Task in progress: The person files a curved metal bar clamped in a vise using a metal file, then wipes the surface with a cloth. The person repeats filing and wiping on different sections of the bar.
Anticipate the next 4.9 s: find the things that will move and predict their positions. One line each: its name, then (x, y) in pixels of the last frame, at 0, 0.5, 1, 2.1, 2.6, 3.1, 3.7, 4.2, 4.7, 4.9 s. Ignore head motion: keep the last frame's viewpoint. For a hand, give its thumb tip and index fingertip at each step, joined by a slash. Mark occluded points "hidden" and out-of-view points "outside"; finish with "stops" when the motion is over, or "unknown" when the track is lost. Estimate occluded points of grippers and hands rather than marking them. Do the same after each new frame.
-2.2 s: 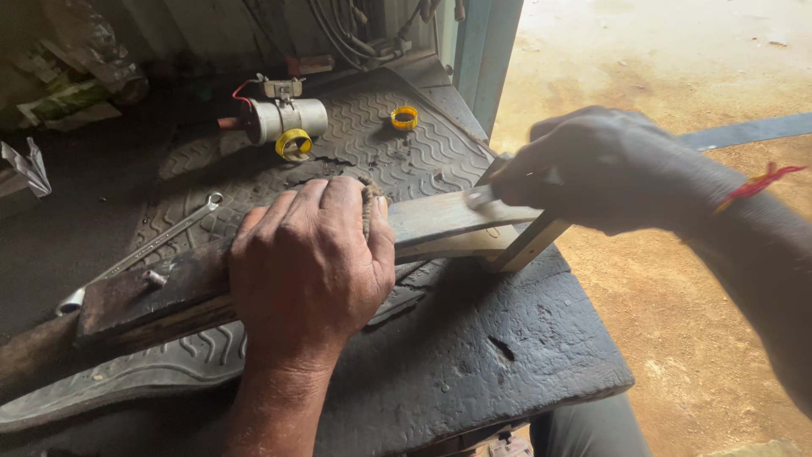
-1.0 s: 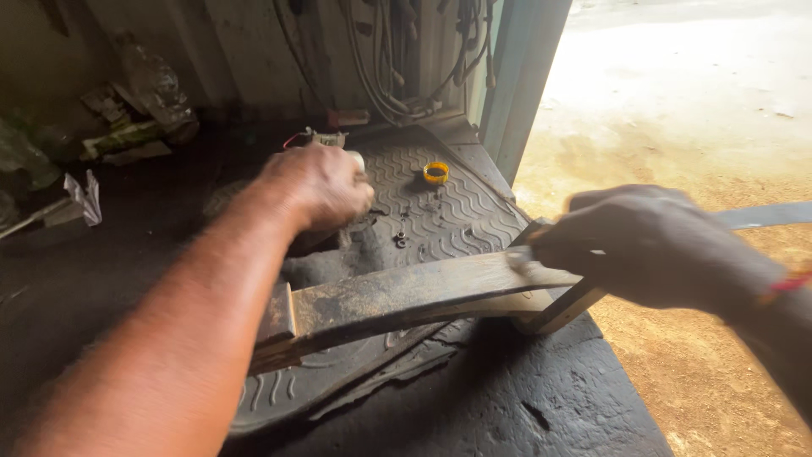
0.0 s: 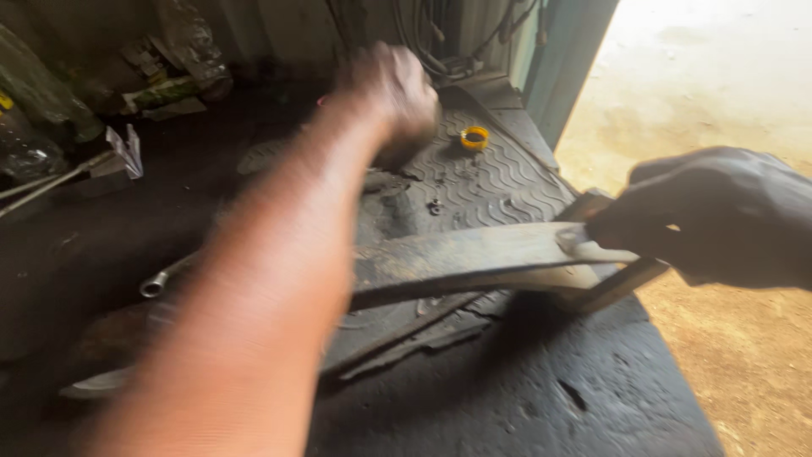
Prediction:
flat metal hacksaw blade (file): (660, 226) (611, 235) (690, 181) (557, 317) (591, 311) (464, 319) (571, 306) (603, 303) (622, 292) (600, 296)
dirty brown cloth rag: (406, 142) (434, 170) (428, 166) (423, 176) (426, 173) (426, 177) (435, 173) (435, 176) stops
left hand: (426, 109)/(404, 101) (448, 113)/(428, 119) (443, 112)/(422, 111) (435, 134)/(418, 128) (441, 131)/(419, 126) (438, 127)/(417, 125) (448, 126)/(428, 122) (453, 129)/(432, 132) (446, 136)/(424, 132) (445, 139)/(431, 133)
right hand: (595, 237)/(582, 235) (558, 248)/(537, 242) (496, 263)/(478, 246) (545, 336)/(542, 306) (589, 337)/(582, 305) (474, 360)/(468, 315) (572, 334)/(564, 305) (606, 323)/(597, 292) (624, 317)/(611, 288) (606, 324)/(598, 300)

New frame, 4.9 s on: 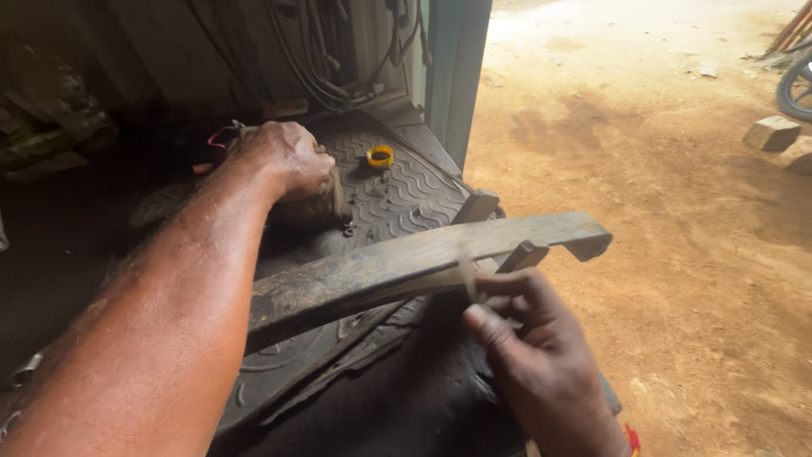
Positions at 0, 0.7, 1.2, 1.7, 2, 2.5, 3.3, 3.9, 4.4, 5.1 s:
flat metal hacksaw blade (file): (476, 294) (496, 286) (455, 297) (391, 317) (316, 340) (405, 303) (546, 344) (651, 375) (649, 374) (607, 249)
dirty brown cloth rag: (317, 203) (317, 206) (313, 203) (321, 204) (322, 201) (323, 203) (325, 206) (322, 217) (318, 218) (373, 193)
left hand: (326, 163)/(313, 159) (325, 164)/(313, 159) (325, 158)/(300, 156) (318, 163)/(314, 158) (319, 159)/(313, 154) (326, 154)/(315, 152) (337, 167)/(317, 166) (337, 174)/(316, 172) (337, 181)/(316, 172) (390, 179)/(366, 183)
right hand: (482, 320)/(477, 298) (500, 301)/(492, 280) (472, 317)/(459, 292) (408, 342)/(396, 316) (345, 363)/(333, 343) (441, 340)/(435, 327) (484, 304)/(474, 301) (632, 285)/(610, 285) (615, 284)/(598, 284) (623, 258)/(597, 255)

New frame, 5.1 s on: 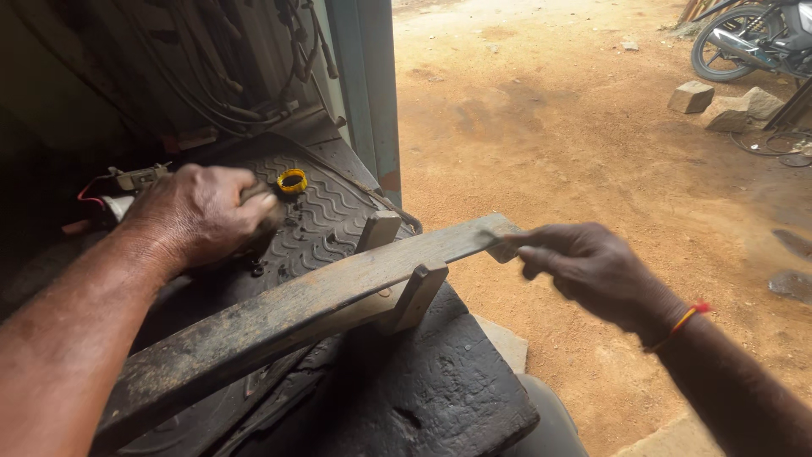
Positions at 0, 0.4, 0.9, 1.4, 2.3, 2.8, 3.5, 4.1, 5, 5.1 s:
flat metal hacksaw blade (file): (510, 241) (527, 243) (522, 259) (513, 254) (493, 238) (492, 246) (495, 251) (530, 231) (679, 254) (672, 250)
dirty brown cloth rag: (260, 218) (360, 237) (371, 244) stops
left hand: (272, 202)/(255, 207) (388, 276)/(370, 223) (402, 297)/(394, 211) (402, 294)/(388, 211) (397, 291)/(386, 206) (406, 297)/(396, 214) (403, 292)/(397, 213) stops
right hand: (523, 250)/(504, 248) (546, 253)/(526, 248) (543, 275)/(526, 261) (526, 266)/(503, 254) (507, 247)/(490, 239) (500, 256)/(478, 247) (503, 256)/(489, 256) (519, 234)/(512, 224) (549, 233)/(534, 216) (537, 231)/(538, 225)

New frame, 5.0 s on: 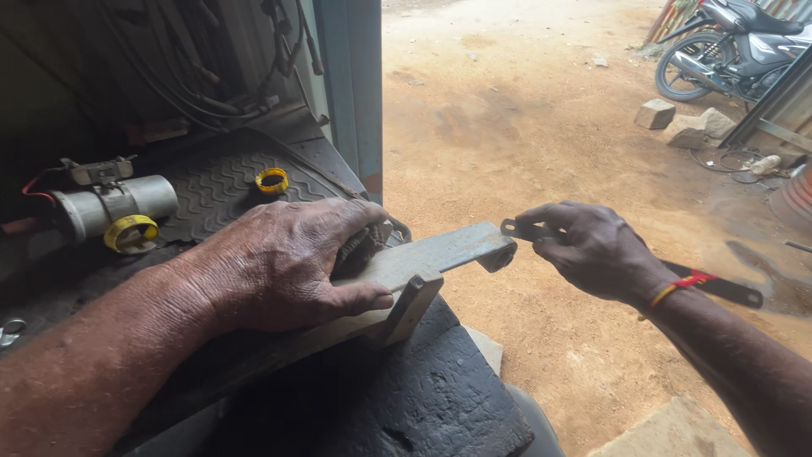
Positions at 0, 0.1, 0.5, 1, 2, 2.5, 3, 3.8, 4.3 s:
flat metal hacksaw blade (file): (657, 265) (650, 261) (635, 255) (625, 255) (601, 247) (614, 253) (613, 232) (602, 212) (582, 213)
dirty brown cloth rag: (360, 249) (355, 250) (354, 250) (352, 248) (356, 251) (357, 251) (360, 250) (300, 250) (248, 279)
left hand: (387, 300)/(374, 220) (388, 299)/(376, 220) (389, 300)/(375, 222) (385, 305)/(375, 227) (382, 300)/(366, 213) (383, 299)/(364, 211) (385, 302)/(370, 232) (335, 193)/(332, 187) (291, 255)/(274, 249)
right hand: (532, 241)/(516, 224) (519, 239)/(521, 233) (507, 229)/(509, 231) (497, 229)/(507, 234) (470, 231)/(473, 234) (490, 218)/(489, 213) (485, 223)/(490, 224) (475, 224)/(480, 222) (433, 222)/(440, 228)

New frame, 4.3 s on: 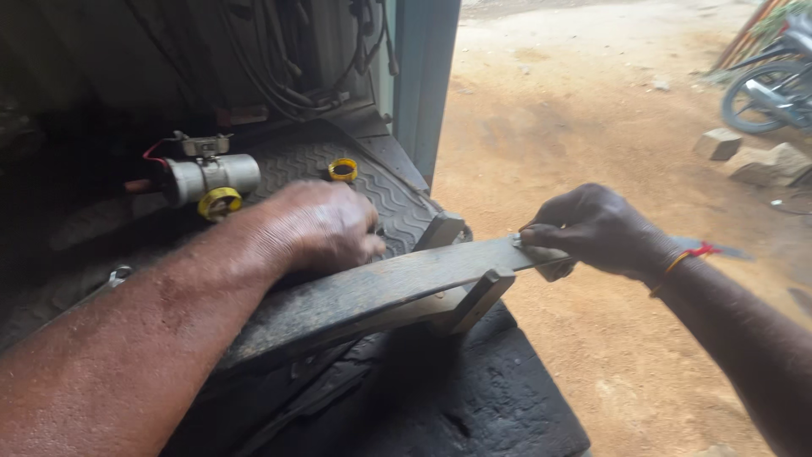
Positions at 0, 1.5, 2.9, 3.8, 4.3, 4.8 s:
flat metal hacksaw blade (file): (672, 242) (651, 235) (670, 228) (590, 209) (618, 229) (606, 221)
right hand: (517, 234)/(520, 240) (503, 249)/(511, 251) (514, 232)/(532, 232) (446, 240)/(459, 235) (462, 226)/(443, 237) (464, 229)/(436, 238)

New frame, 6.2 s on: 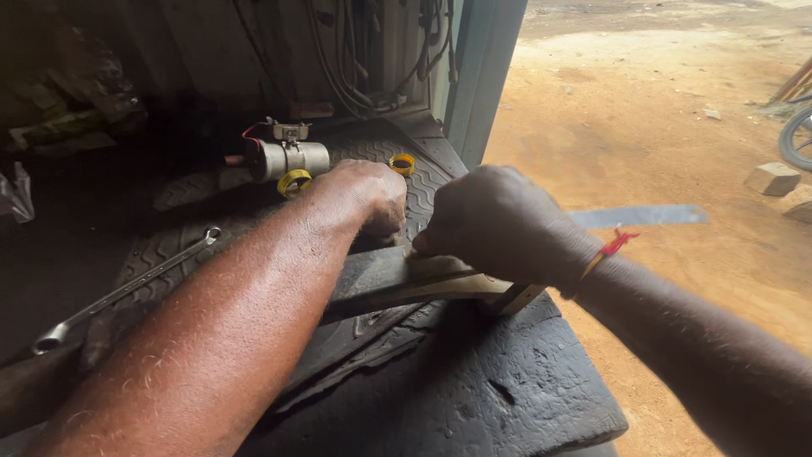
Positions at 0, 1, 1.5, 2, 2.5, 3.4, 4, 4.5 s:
flat metal hacksaw blade (file): (586, 220) (617, 210) (612, 202) (611, 204) (670, 222) (672, 207) (644, 209) (646, 199)
right hand: (420, 245)/(432, 236) (467, 236)/(469, 229) (451, 239)/(453, 234) (465, 230)/(467, 229) (533, 242)/(518, 233) (522, 249)/(516, 239) (492, 231)/(511, 239) (523, 249)/(525, 240)

